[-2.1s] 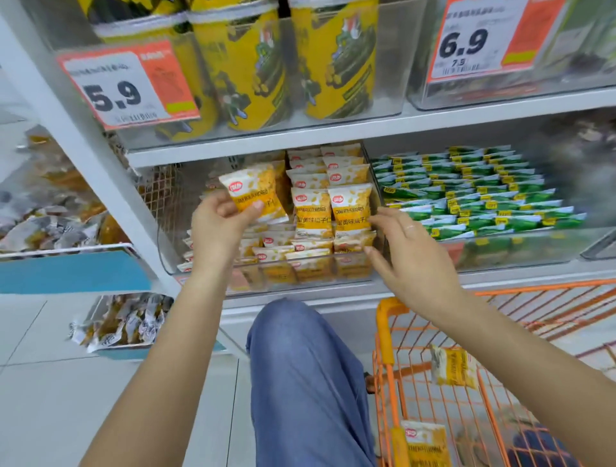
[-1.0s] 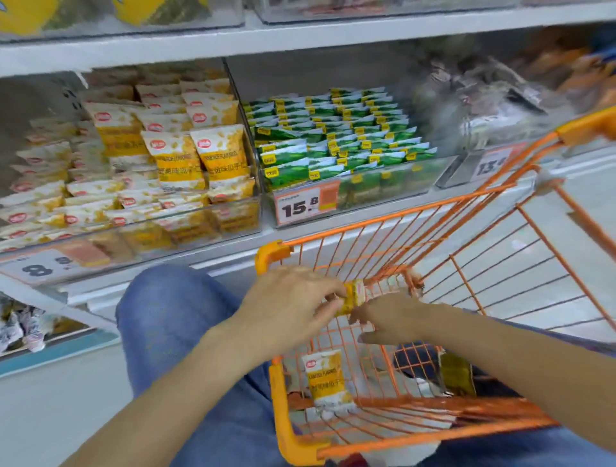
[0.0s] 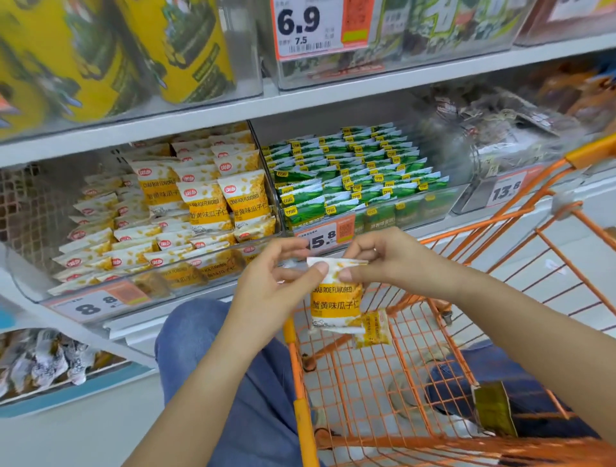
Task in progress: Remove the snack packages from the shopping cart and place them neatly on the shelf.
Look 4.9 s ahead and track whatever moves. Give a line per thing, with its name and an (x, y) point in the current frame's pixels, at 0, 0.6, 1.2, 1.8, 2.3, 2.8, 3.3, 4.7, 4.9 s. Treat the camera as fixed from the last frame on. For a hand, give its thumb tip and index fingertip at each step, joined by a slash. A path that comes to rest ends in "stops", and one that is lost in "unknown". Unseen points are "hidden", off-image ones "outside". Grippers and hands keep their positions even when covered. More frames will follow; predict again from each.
yellow and white snack packet: (336, 292) (141, 190) (160, 197) stops
yellow and white snack packet: (372, 328) (372, 328) (372, 328) (368, 328) (377, 343) (371, 327) (366, 275) (168, 214) (167, 218)
left hand: (328, 267)/(315, 245) (148, 189)/(146, 190) (155, 191)/(127, 187) (357, 301)/(361, 299) (356, 297)/(356, 297) (365, 293)/(367, 273) (375, 290)/(365, 271) (167, 219)/(128, 194) (162, 221)/(139, 201)
right hand: (340, 275)/(343, 273) (275, 245)/(268, 207) (280, 232)/(273, 208) (379, 311)/(373, 302) (383, 344)/(370, 318) (375, 320)/(367, 301) (362, 246)/(365, 243) (293, 250)/(282, 233) (281, 235)/(273, 226)

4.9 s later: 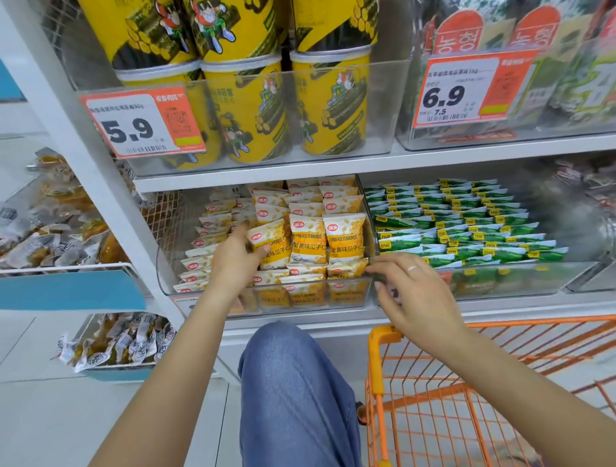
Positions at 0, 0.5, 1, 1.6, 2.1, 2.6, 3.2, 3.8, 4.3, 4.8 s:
yellow and white snack packet: (271, 214) (271, 214) (271, 214) (271, 214) (271, 214) (271, 214) (271, 214) (271, 214) (270, 231) (261, 229)
yellow and white snack packet: (270, 243) (269, 238) (264, 256) (271, 266) (271, 262) (272, 263) (272, 266) (279, 266) (272, 264) (272, 264)
left hand: (269, 245)/(253, 225) (262, 233)/(248, 216) (258, 259)/(264, 248) (274, 276)/(252, 257) (271, 268)/(251, 260) (272, 272)/(255, 264) (267, 267)/(258, 267) (283, 265)/(281, 258) (263, 228)/(248, 218) (320, 248)/(317, 202)
right hand: (379, 281)/(369, 269) (258, 297)/(267, 268) (274, 289)/(275, 276) (271, 291)/(268, 278) (269, 278)/(273, 280) (271, 271)/(269, 275) (272, 269)/(272, 272) (331, 240)/(328, 244) (344, 252)/(347, 211) (338, 239)/(334, 197)

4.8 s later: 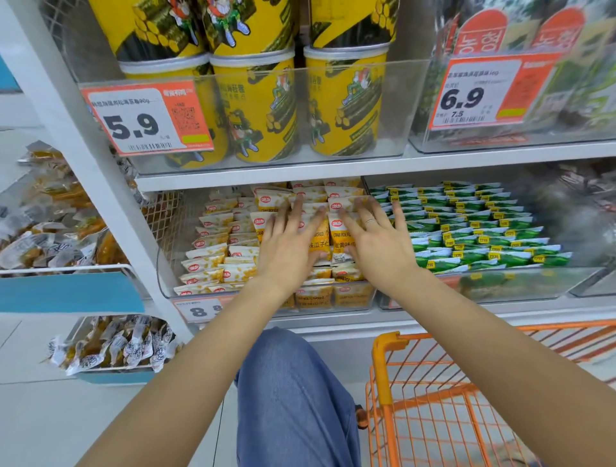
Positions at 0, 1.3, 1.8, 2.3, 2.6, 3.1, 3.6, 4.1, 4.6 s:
green snack packet: hidden outside outside outside outside (551, 343) (501, 260) (510, 266) (487, 221)
left hand: (325, 250)/(323, 203) (541, 406)/(531, 409) (513, 393)/(503, 395) (503, 395)/(490, 395) (504, 395)/(494, 396) (545, 352)/(530, 341) (403, 224)/(409, 208) (401, 230)/(402, 216) (405, 221)/(390, 228)
right hand: (344, 241)/(341, 199) outside outside outside outside (559, 311)/(581, 347) (494, 258)/(504, 262) (505, 265)/(507, 267) (481, 222)/(487, 229)

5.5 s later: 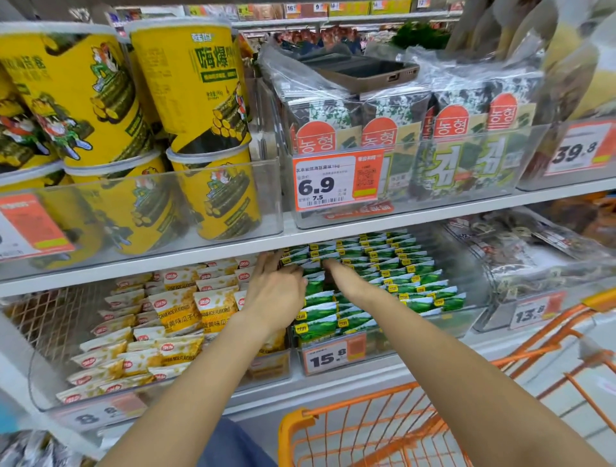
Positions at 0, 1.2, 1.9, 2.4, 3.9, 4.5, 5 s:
bunch of green snack packets: (318, 310) (319, 303) (316, 296) (309, 290) (306, 282) (307, 269) (294, 253)
left hand: (309, 272)/(301, 268) (321, 331)/(311, 262) (318, 326)/(305, 265) (312, 296)/(299, 269) (296, 280)/(296, 271) (295, 280)/(290, 261) (291, 277)/(286, 258)
right hand: (319, 258)/(314, 270) (316, 266)/(317, 264) (328, 301)/(316, 266) (316, 281)/(311, 264) (314, 291)/(319, 277) (309, 276)/(306, 264) (297, 242)/(308, 226)

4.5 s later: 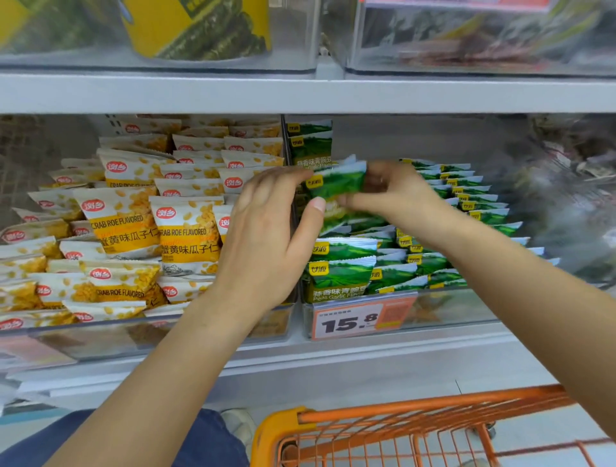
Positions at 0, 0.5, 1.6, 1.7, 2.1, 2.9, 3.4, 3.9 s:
bunch of green snack packets: (336, 186) (315, 162) (320, 167) (319, 166) (324, 168) (317, 168) (321, 169) (322, 176)
left hand: (315, 197)/(310, 170) (311, 191)/(305, 163) (300, 178)/(297, 156) (301, 177)/(296, 156) (303, 183)/(300, 159) (303, 182)/(301, 162) stops
right hand: (334, 201)/(332, 183) (319, 155)/(337, 136) (321, 167)/(340, 150) (322, 165)/(347, 139) (314, 173)/(337, 159) (311, 182)/(326, 167) (315, 176)/(326, 163) (327, 191)/(327, 172)

